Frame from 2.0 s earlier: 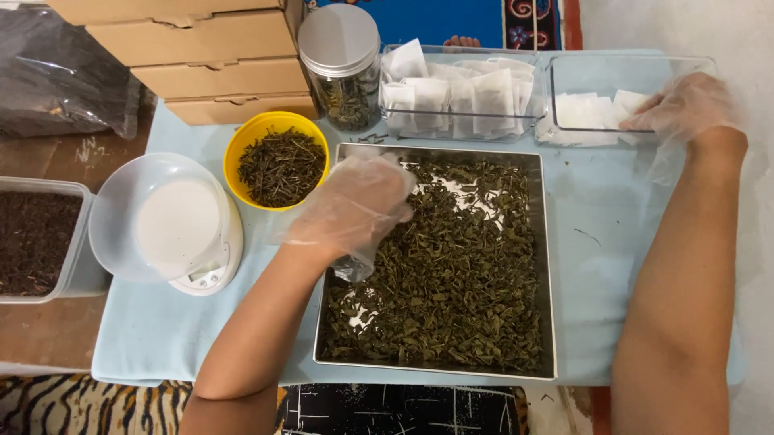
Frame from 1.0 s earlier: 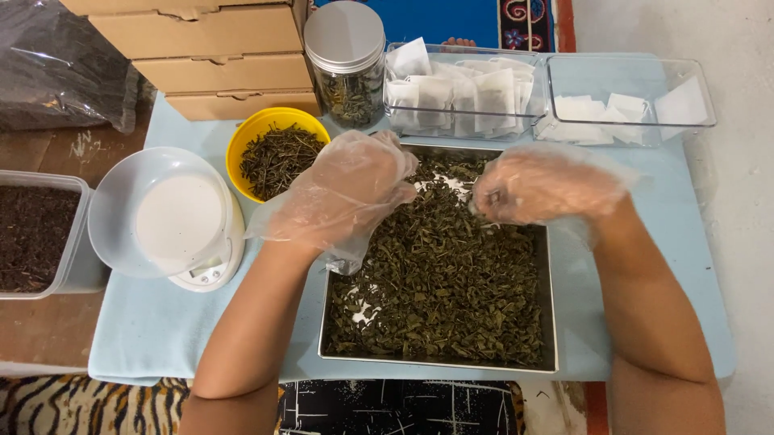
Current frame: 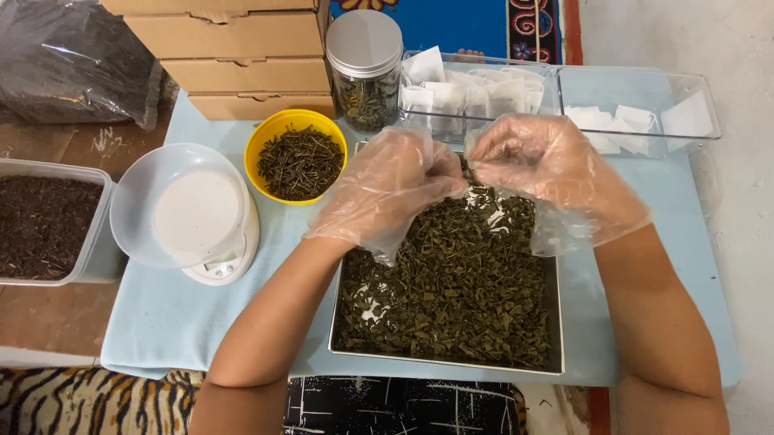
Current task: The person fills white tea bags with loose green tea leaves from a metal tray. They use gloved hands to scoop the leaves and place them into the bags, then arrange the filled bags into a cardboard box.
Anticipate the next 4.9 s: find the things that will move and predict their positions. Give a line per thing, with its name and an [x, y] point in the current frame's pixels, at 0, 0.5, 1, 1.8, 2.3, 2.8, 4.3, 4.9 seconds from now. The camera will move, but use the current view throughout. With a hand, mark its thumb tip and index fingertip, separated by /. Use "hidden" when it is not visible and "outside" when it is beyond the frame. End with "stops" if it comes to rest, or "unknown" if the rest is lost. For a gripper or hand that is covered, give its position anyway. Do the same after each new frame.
white drawstring tea bag: [634, 122] [634, 122] [634, 122] [634, 122] [634, 122] [638, 116] [494, 124] [500, 146]
left hand: [447, 176]/[443, 190] [464, 180]/[454, 201] [470, 172]/[459, 196] [293, 150]/[296, 144] [416, 134]/[390, 152] [422, 143]/[394, 151] [479, 134]/[479, 134] [481, 150]/[467, 144]
right hand: [476, 181]/[468, 163] [469, 168]/[473, 150] [470, 170]/[479, 156] [644, 83]/[634, 75] [630, 126]/[648, 130] [649, 123]/[649, 127] [497, 137]/[495, 151] [510, 139]/[500, 148]

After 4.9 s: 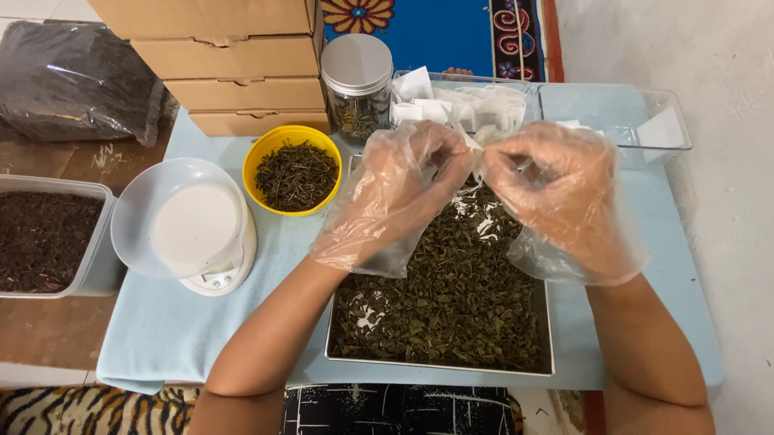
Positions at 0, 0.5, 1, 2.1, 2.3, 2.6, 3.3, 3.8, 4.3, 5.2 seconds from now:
white drawstring tea bag: [472, 147] [461, 153] [472, 169] [416, 187] [421, 192] [424, 194] [427, 199] [425, 200] [417, 191] [420, 192]
left hand: [466, 159]/[454, 155] [451, 159]/[446, 181] [448, 182]/[438, 158] [422, 189]/[414, 182] [425, 187]/[412, 186] [428, 193]/[415, 186] [434, 205]/[422, 188] [432, 218]/[419, 187] [426, 208]/[414, 181] [425, 195]/[416, 180]
right hand: [492, 148]/[483, 157] [480, 168]/[472, 160] [471, 174]/[471, 177] [467, 200]/[469, 201] [477, 199]/[473, 196] [469, 193]/[464, 189] [464, 196]/[453, 186] [474, 193]/[436, 175] [459, 174]/[448, 165] [466, 200]/[463, 202]

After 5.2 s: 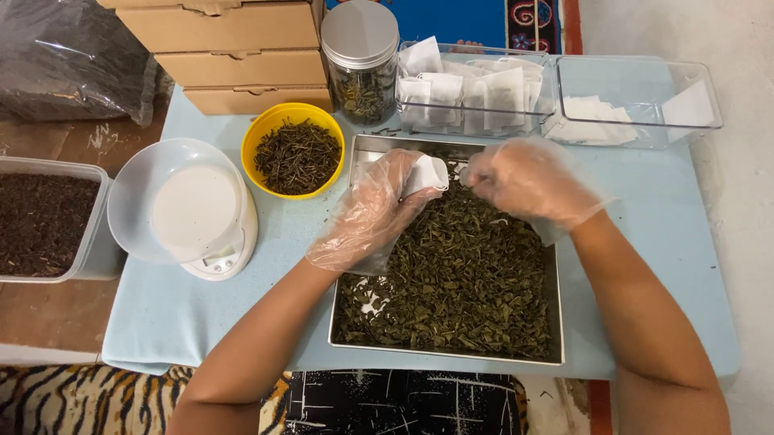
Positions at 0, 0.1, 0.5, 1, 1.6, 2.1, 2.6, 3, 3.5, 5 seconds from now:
white drawstring tea bag: [427, 176] [428, 177] [435, 186] [431, 181] [433, 183] [434, 189] [430, 188] [420, 177] [426, 177] [439, 190]
left hand: [432, 179]/[422, 162] [432, 178]/[421, 162] [438, 184]/[424, 170] [438, 185]/[423, 167] [437, 189]/[422, 170] [442, 186]/[427, 173] [439, 190]/[426, 173] [433, 175]/[420, 156] [435, 184]/[422, 169] [445, 206]/[431, 185]
right hand: [475, 183]/[471, 185] [478, 183]/[470, 180] [456, 198]/[450, 183] [500, 195]/[483, 185] [490, 194]/[479, 186] [457, 193]/[457, 179] [455, 183]/[451, 178] [447, 182]/[444, 173] [451, 180]/[442, 173] [485, 180]/[477, 181]

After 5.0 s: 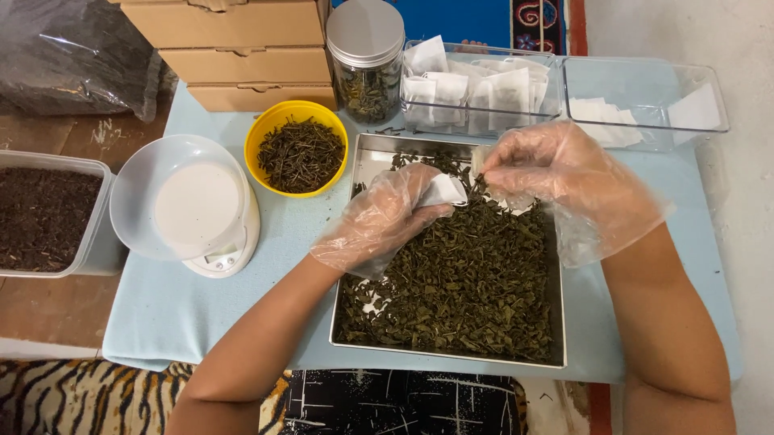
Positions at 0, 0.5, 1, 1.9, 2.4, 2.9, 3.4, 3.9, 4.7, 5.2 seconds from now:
white drawstring tea bag: [443, 190] [416, 172] [368, 140] [435, 198] [432, 198] [429, 191] [453, 178] [446, 190] [439, 182] [432, 168]
left hand: [448, 206]/[434, 184] [445, 194]/[428, 175] [395, 158]/[377, 142] [431, 208]/[423, 186] [438, 200]/[431, 180] [444, 210]/[435, 183] [454, 215]/[450, 183] [433, 197]/[446, 190] [445, 209]/[443, 175] [447, 189]/[441, 166]
right hand: [489, 180]/[481, 181] [470, 172]/[463, 170] [478, 164]/[470, 159] [465, 192]/[462, 190] [461, 188]/[455, 189] [439, 192]/[443, 184] [463, 173]/[467, 164] [462, 199]/[459, 200] [534, 186]/[533, 189] [465, 269]/[452, 259]

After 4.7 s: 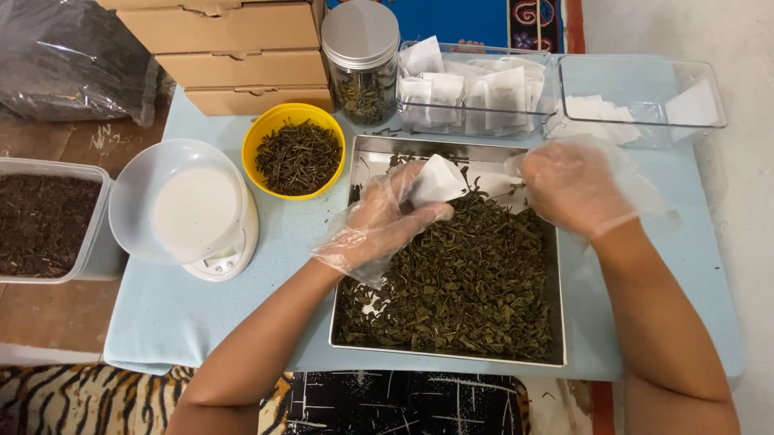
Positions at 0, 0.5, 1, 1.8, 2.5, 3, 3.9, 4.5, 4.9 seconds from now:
white drawstring tea bag: [438, 181] [431, 168] [428, 164] [442, 181] [445, 186] [416, 152] [431, 170] [442, 190] [437, 190]
left hand: [443, 209]/[441, 174] [445, 188]/[440, 165] [433, 183]/[433, 160] [439, 200]/[442, 180] [441, 205]/[448, 174] [425, 173]/[421, 155] [434, 190]/[431, 163] [445, 207]/[447, 181] [444, 207]/[447, 182]
right hand: [533, 185]/[532, 188] [464, 269]/[451, 258] [462, 278]/[469, 275] [494, 182]/[479, 175] [483, 180]/[472, 174] [438, 256]/[422, 261] [490, 201]/[486, 202] [472, 179]/[472, 179] [458, 182]/[458, 180]

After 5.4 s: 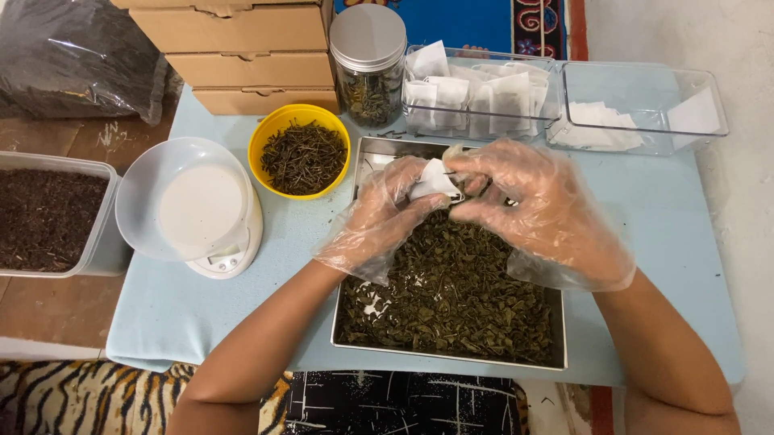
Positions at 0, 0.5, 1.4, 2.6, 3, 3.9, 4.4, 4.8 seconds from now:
white drawstring tea bag: [434, 181] [436, 186] [441, 190] [423, 174] [428, 179] [431, 177] [431, 181] [437, 166]
left hand: [443, 198]/[446, 173] [445, 203]/[449, 177] [452, 208]/[454, 183] [436, 199]/[432, 166] [442, 199]/[436, 169] [427, 183]/[434, 178] [420, 175]/[425, 188] [436, 189]/[436, 173]
right hand: [453, 208]/[450, 165] [466, 189]/[463, 190] [478, 169]/[474, 153] [463, 180]/[455, 153] [456, 174]/[455, 171] [452, 183]/[450, 186] [424, 201]/[430, 198] [454, 165]/[452, 170]

